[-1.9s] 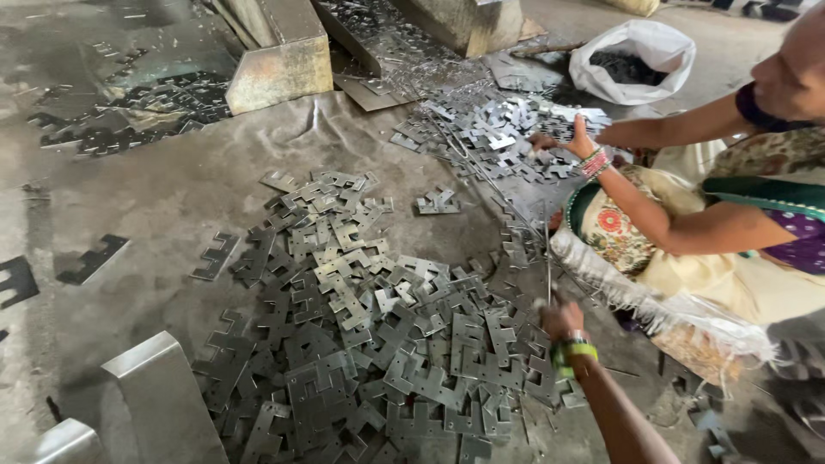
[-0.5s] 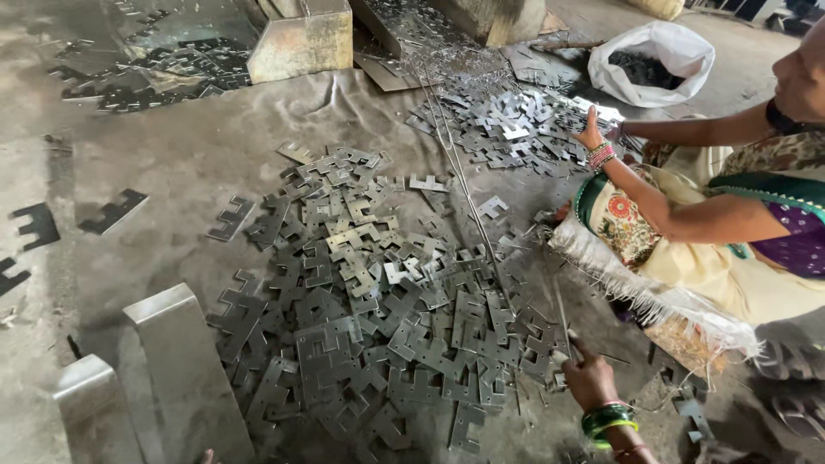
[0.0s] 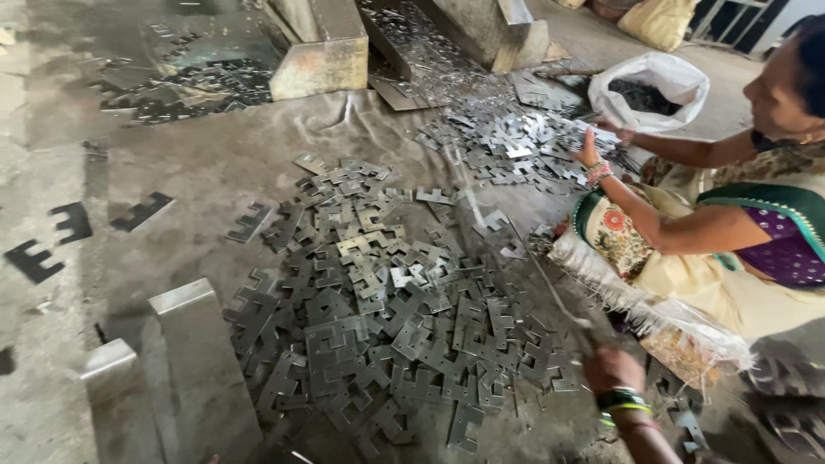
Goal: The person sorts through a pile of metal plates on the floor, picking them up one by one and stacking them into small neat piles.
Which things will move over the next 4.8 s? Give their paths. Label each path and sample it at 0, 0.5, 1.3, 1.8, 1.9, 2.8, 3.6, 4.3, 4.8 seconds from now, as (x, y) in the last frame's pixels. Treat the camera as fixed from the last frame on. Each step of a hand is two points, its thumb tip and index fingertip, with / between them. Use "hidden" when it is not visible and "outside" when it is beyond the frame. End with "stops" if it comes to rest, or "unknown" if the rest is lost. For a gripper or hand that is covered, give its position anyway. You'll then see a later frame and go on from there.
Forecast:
long U-shaped metal rod: (554, 294) (536, 327) (429, 298) (345, 261) (368, 298) (442, 359) (535, 315) stops
wide metal tray with bent ends: (208, 376) (208, 376) (208, 376) (208, 376) (208, 376) (165, 450) (179, 436) stops
right hand: (586, 353)/(592, 338) (559, 407)/(569, 379) (468, 329)/(477, 316) (389, 305)/(381, 294) (436, 363)/(431, 340) (487, 451)/(493, 412) (532, 374)/(521, 349) (491, 371)/(498, 360) (475, 377)/(473, 359)

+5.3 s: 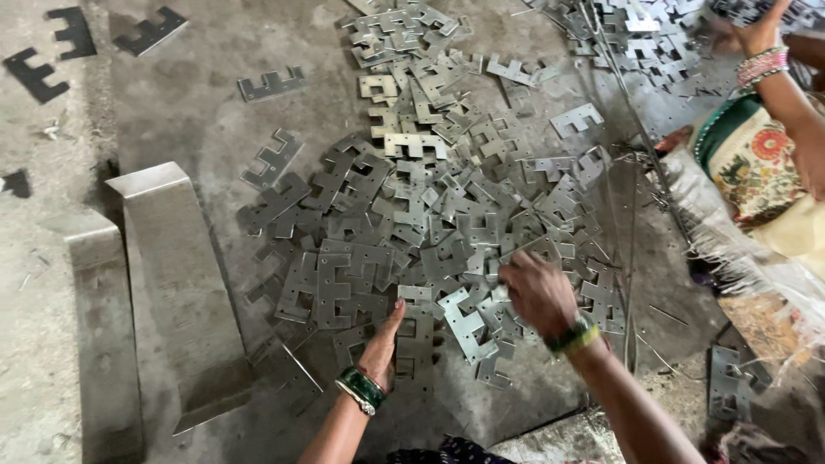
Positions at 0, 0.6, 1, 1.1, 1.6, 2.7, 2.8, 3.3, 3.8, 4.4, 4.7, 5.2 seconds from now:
stack of E-shaped metal plates: (415, 335) (382, 337) (404, 339) (405, 342) (392, 349) (393, 343) (391, 343) (406, 337) (405, 345) (399, 352) (407, 358) (408, 355)
left hand: (398, 303)/(402, 301) (368, 319)/(372, 308) (387, 352)/(391, 308) (360, 325)/(389, 308) (388, 330)/(386, 320) (375, 316)/(387, 318) (369, 313)/(381, 315) (381, 310)/(389, 303) (384, 348)/(398, 317) (370, 318)/(378, 307) (382, 312)/(391, 313) (392, 319)/(402, 311)
right hand: (508, 279)/(498, 274) (483, 279)/(479, 263) (458, 354)/(462, 328) (459, 344)/(471, 312) (495, 331)/(497, 323) (460, 280)/(429, 270) (454, 284)/(439, 275) (475, 261)/(459, 237) (489, 232)/(478, 206) (470, 250)/(470, 213) (482, 280)/(478, 254) (471, 277)/(486, 239)

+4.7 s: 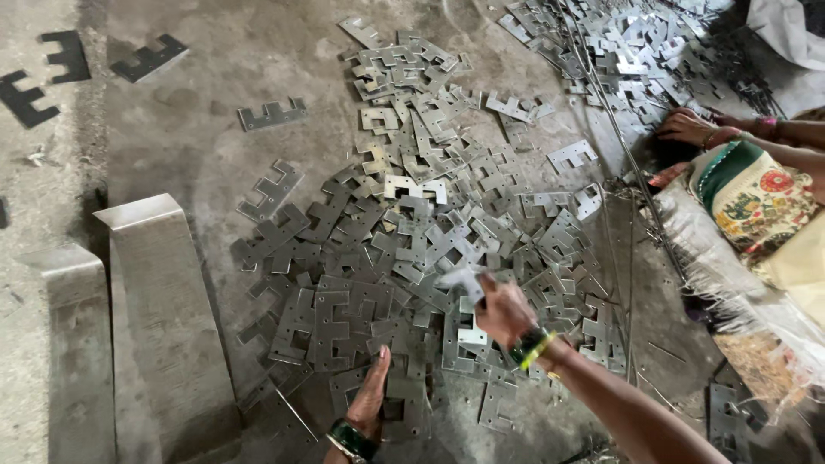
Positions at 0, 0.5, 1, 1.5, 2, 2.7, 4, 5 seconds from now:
stack of E-shaped metal plates: (404, 394) (405, 392) (402, 390) (409, 387) (414, 394) (415, 407) (410, 411) (401, 386)
left hand: (379, 347)/(386, 346) (389, 354)/(398, 344) (381, 360)/(391, 357) (401, 355)/(424, 363) (391, 351)/(401, 347) (411, 360)/(427, 362) (389, 361)/(398, 355) (387, 364)/(398, 361)
right hand: (480, 312)/(476, 286) (469, 309)/(484, 271) (537, 293)/(525, 273) (510, 313)/(518, 287) (496, 347)/(498, 320) (539, 368)/(528, 339) (540, 361)/(551, 331) (497, 336)/(482, 310)

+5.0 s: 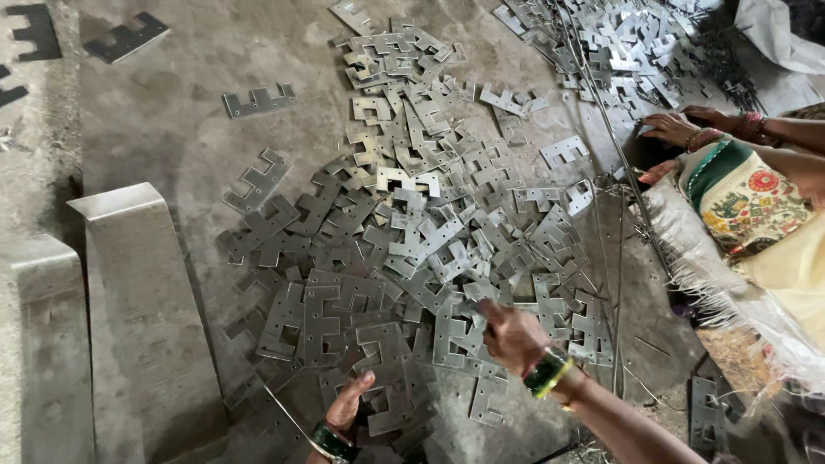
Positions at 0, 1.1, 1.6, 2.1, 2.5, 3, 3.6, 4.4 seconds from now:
wide metal tray with bent ends: (152, 322) (152, 322) (152, 322) (152, 322) (152, 322) (152, 322) (152, 322) (196, 389)
stack of E-shaped metal plates: (391, 380) (384, 389) (326, 349) (198, 347) (155, 388) (154, 384) (148, 405) (102, 287)
left hand: (376, 358)/(387, 356) (360, 362)/(375, 358) (337, 335)/(363, 327) (235, 364)/(220, 319) (215, 375)/(184, 338) (69, 379)/(146, 341) (151, 365)/(144, 355) outside
right hand: (487, 331)/(472, 305) (492, 243)/(502, 216) (384, 343)/(353, 328) (239, 358)/(243, 277) (231, 374)/(213, 319) (240, 370)/(219, 325) (235, 384)/(200, 336) (182, 310)/(153, 265)

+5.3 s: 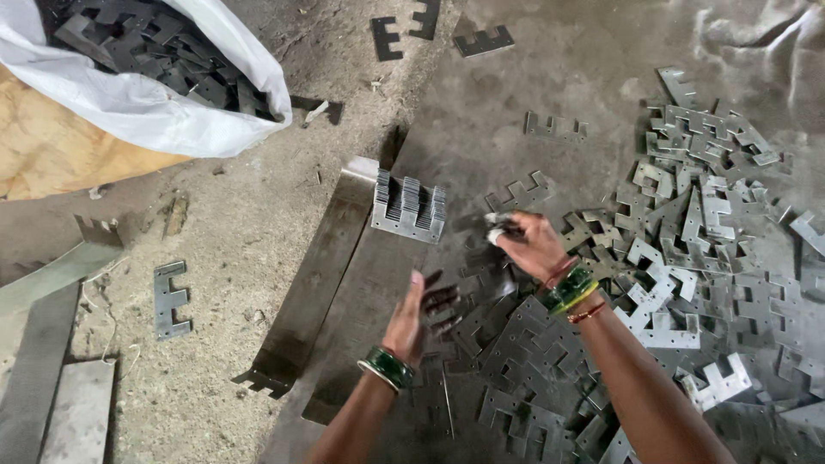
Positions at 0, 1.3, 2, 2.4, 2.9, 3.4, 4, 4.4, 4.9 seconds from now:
stack of E-shaped metal plates: hidden (455, 355) (445, 369) (446, 372) (458, 379) (478, 382) (448, 377) (457, 382) (461, 386)
left hand: (420, 280)/(444, 281) (423, 317)/(442, 320) (401, 329)/(431, 337) (410, 333)/(438, 342) (431, 332)/(470, 342) (440, 324)/(465, 336) (414, 332)/(436, 335) (428, 342)/(425, 335) (442, 339)/(448, 343)
right hand: (495, 234)/(498, 216) (543, 328)/(551, 292) (520, 325)/(522, 294) (513, 326)/(526, 283) (537, 316)/(540, 293) (540, 348)/(519, 311) (514, 360)/(516, 322) (525, 355)/(532, 317) (517, 367)/(526, 338)

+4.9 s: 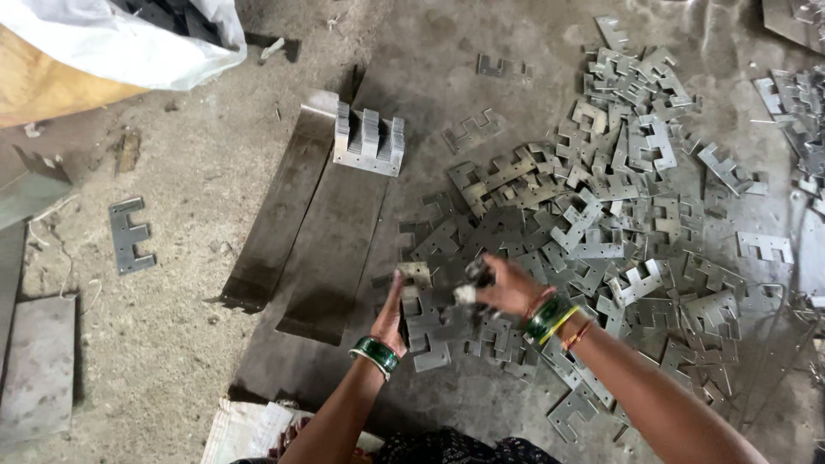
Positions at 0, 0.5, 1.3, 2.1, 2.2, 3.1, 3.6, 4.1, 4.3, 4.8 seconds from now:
stack of E-shaped metal plates: (421, 316) (421, 314) (432, 315) (432, 310) (431, 309) (410, 314) (402, 303) (384, 301) (379, 302) (371, 296)
left hand: (402, 270)/(410, 283) (396, 268)/(407, 276) (403, 278)/(407, 287) (377, 269)/(401, 272) (386, 269)/(401, 272) (370, 273)/(379, 280) (370, 274)/(380, 282) (354, 276)/(375, 276) (348, 273)/(373, 274) (316, 264)/(366, 262)
right hand: (473, 297)/(480, 273) (487, 303)/(490, 275) (503, 277)/(494, 253) (506, 261)/(507, 233) (499, 257)/(521, 219) (492, 247)/(478, 220) (460, 258)/(440, 235) (456, 242)/(436, 235) (443, 243)/(435, 238) (408, 260)/(427, 216)

